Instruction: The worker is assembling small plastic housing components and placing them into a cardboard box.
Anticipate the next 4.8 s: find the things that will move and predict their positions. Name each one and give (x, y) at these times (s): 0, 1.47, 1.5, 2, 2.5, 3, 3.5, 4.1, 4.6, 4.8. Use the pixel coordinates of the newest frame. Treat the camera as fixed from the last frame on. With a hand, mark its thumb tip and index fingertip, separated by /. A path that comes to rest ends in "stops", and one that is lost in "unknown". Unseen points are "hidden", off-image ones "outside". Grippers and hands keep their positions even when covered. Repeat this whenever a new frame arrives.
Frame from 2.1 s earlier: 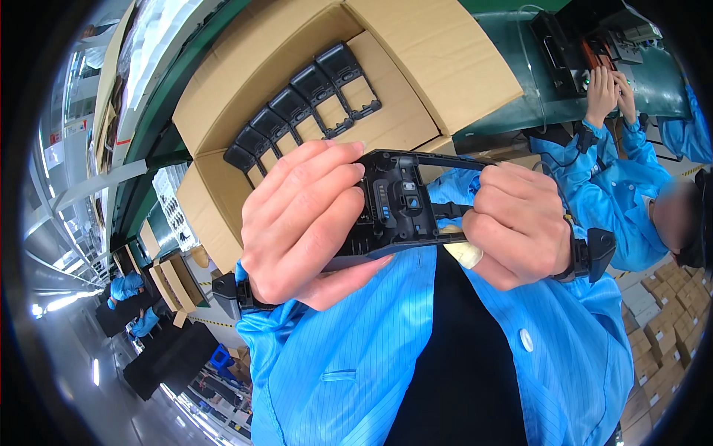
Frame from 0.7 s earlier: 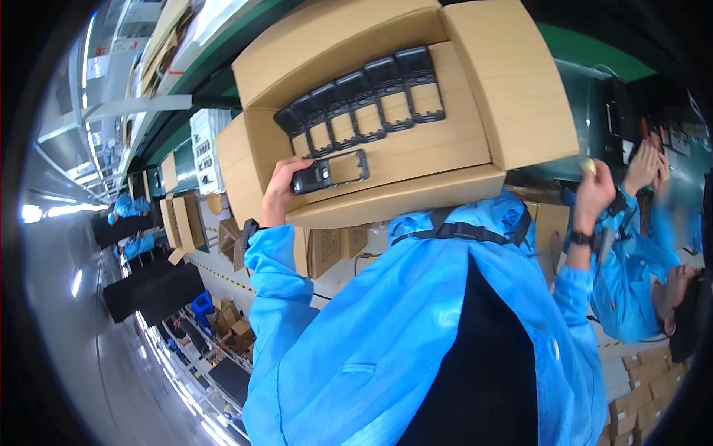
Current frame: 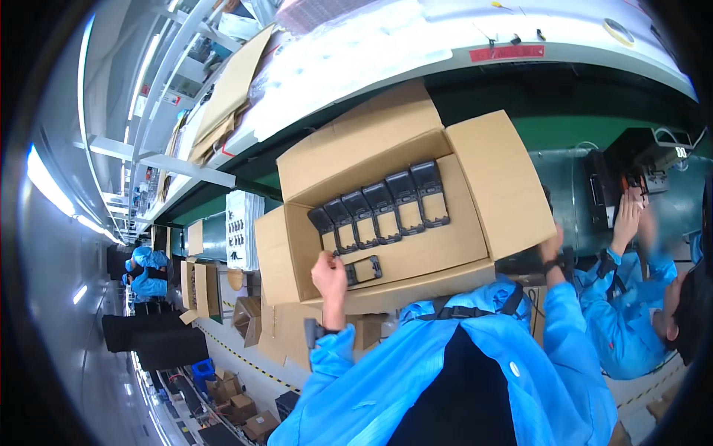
black plastic housing: hidden (478, 295) (479, 295) (482, 297) (479, 286) (482, 284) (478, 278) (464, 278) (412, 255) (412, 255)
left hand: (337, 258)/(333, 257) (445, 294)/(449, 279) (446, 294)/(449, 282) (445, 285)/(449, 288) (446, 280)/(446, 268) (449, 277)/(448, 268) (443, 276)/(443, 260) (447, 283)/(450, 262) (401, 248)/(398, 243) (407, 247)/(403, 240)
right hand: (539, 222)/(543, 224) (505, 331)/(511, 302) (505, 332)/(511, 304) (506, 337)/(514, 307) (504, 321)/(515, 296) (502, 317)/(514, 299) (487, 319)/(484, 307) (506, 308)/(505, 275) (518, 283)/(516, 263) (517, 285)/(512, 270)

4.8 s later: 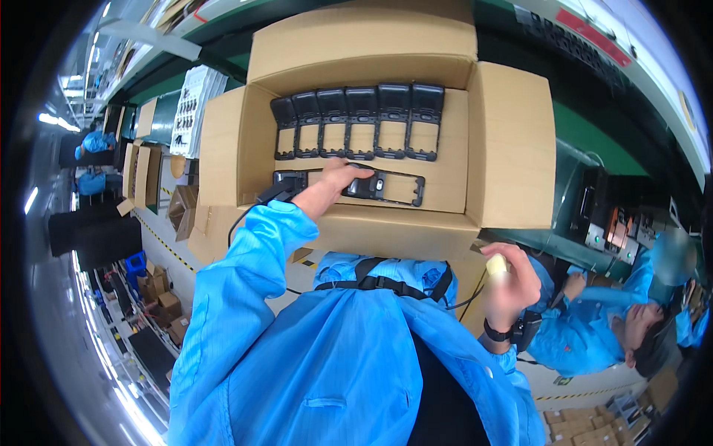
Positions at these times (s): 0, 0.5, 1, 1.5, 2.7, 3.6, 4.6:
black plastic housing: (377, 185) (397, 189) (397, 189) (397, 189) hidden hidden hidden
flat cardboard divider sheet: (214, 236) (214, 236) (241, 218) (230, 214) (348, 147) (373, 132) (381, 130)
black plastic housing: hidden hidden hidden hidden hidden (547, 185) (537, 209)
left hand: (373, 174)/(369, 165) (254, 220)/(253, 219) (289, 181)/(286, 176) (273, 188)/(271, 184) (299, 210)/(292, 181) (349, 180)/(350, 157) (366, 194)/(371, 187)
right hand: (497, 264)/(498, 247) (434, 204)/(432, 187) (425, 197)/(431, 196) (428, 201)/(436, 200) (528, 173)/(524, 153) (453, 217)/(452, 208) (522, 222)/(520, 223)

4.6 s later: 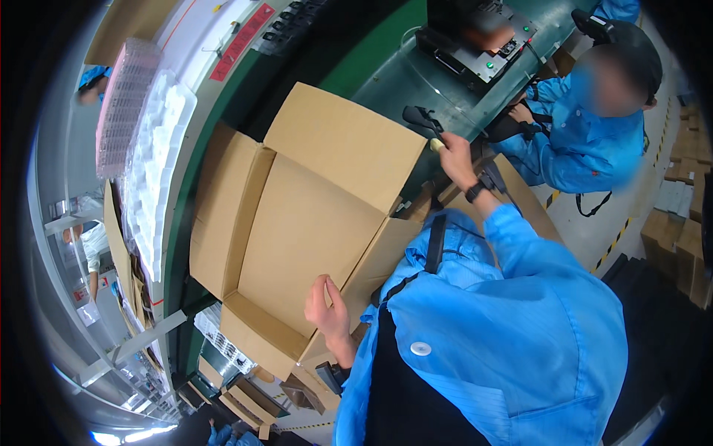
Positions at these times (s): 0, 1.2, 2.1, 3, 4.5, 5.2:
black plastic housing: (429, 125) (387, 254) (377, 269) (296, 364) (281, 347) (278, 341)
left hand: (328, 283)/(324, 277) (359, 286)/(347, 261) (355, 295)/(344, 273) (357, 327)/(326, 325) (332, 360)/(273, 379) (331, 351)/(285, 373)
right hand: (440, 143)/(441, 144) (439, 272)/(422, 257) (434, 284)/(398, 280) (428, 299)/(418, 276) (385, 332)/(362, 321) (386, 329)/(360, 317)

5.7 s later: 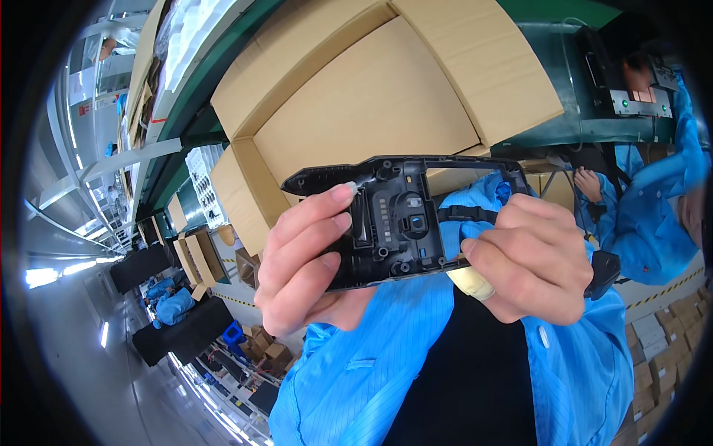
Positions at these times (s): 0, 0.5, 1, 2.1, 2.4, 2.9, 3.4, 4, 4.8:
black plastic housing: (405, 219) (417, 227) (355, 188) (285, 148) (297, 123) stops
black plastic housing: hidden hidden hidden (516, 68) (516, 76) (605, 134) (524, 177) (506, 174) (501, 169)
left hand: (390, 265)/(314, 260) (359, 239)/(334, 246) (355, 203)/(336, 191) (279, 148)/(272, 137) (374, 138)/(370, 108) (388, 118)/(387, 79) (448, 188)/(500, 139) (429, 181)/(465, 134) (422, 196)/(456, 134)
right hand: (467, 266)/(473, 244) (465, 260)/(477, 258) (453, 215)/(457, 187) (531, 90)/(535, 88) (498, 91)/(508, 93) (571, 169)/(582, 163) (516, 235)/(530, 214) (513, 242)/(520, 213) (502, 240)/(497, 212)

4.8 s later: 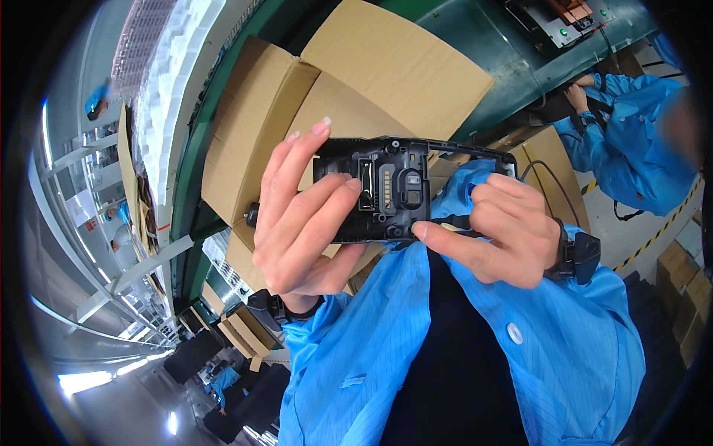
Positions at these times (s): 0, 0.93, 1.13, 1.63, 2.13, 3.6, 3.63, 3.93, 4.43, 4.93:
black plastic housing: (403, 190) (380, 168) (379, 176) (383, 187) (383, 193) (257, 217) (261, 215) (267, 218) (258, 208) (258, 208)
left hand: (364, 235)/(355, 177) (362, 223)/(339, 174) (363, 233)/(338, 183) (365, 235)/(340, 189) (371, 232)/(341, 188) (262, 202)/(261, 192) (262, 202)/(261, 193) (266, 205)/(264, 194) (314, 206)/(311, 204) (304, 209)/(300, 204)
right hand: (461, 241)/(425, 226) (450, 225)/(436, 199) (454, 233)/(451, 214) (457, 235)/(455, 220) (437, 232)/(447, 216) (463, 158)/(445, 137) (464, 156)/(446, 136) (511, 132)/(499, 124) (519, 120)/(514, 120) (465, 87)/(475, 81)

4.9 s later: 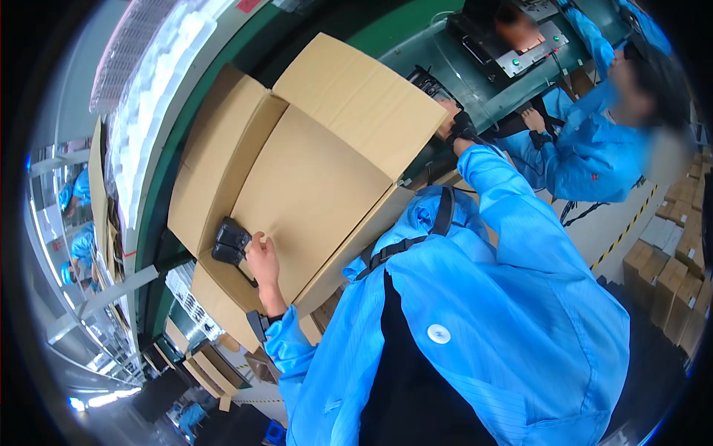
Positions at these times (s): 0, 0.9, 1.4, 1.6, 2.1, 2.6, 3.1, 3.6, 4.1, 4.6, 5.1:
black plastic housing: (432, 91) (364, 233) (340, 247) (336, 253) (328, 253) (331, 263) (330, 271) (330, 272) (328, 265) (325, 259) (328, 254)
left hand: (268, 240)/(264, 235) (361, 291)/(325, 202) (320, 268)/(295, 241) (309, 271)/(288, 248) (288, 260)/(277, 248) (288, 271)/(279, 261) (287, 281)/(277, 272) (287, 276)/(279, 271) (285, 274)/(274, 264) (285, 270)/(274, 258) unknown
right hand: (422, 119)/(432, 114) (415, 266)/(411, 255) (410, 277)/(401, 265) (407, 281)/(394, 267) (389, 289)/(348, 284) (390, 290)/(353, 279) (386, 292)/(349, 283) (394, 298)/(348, 293) (384, 287)/(341, 279) (389, 283)/(340, 278) (376, 279)/(331, 269)

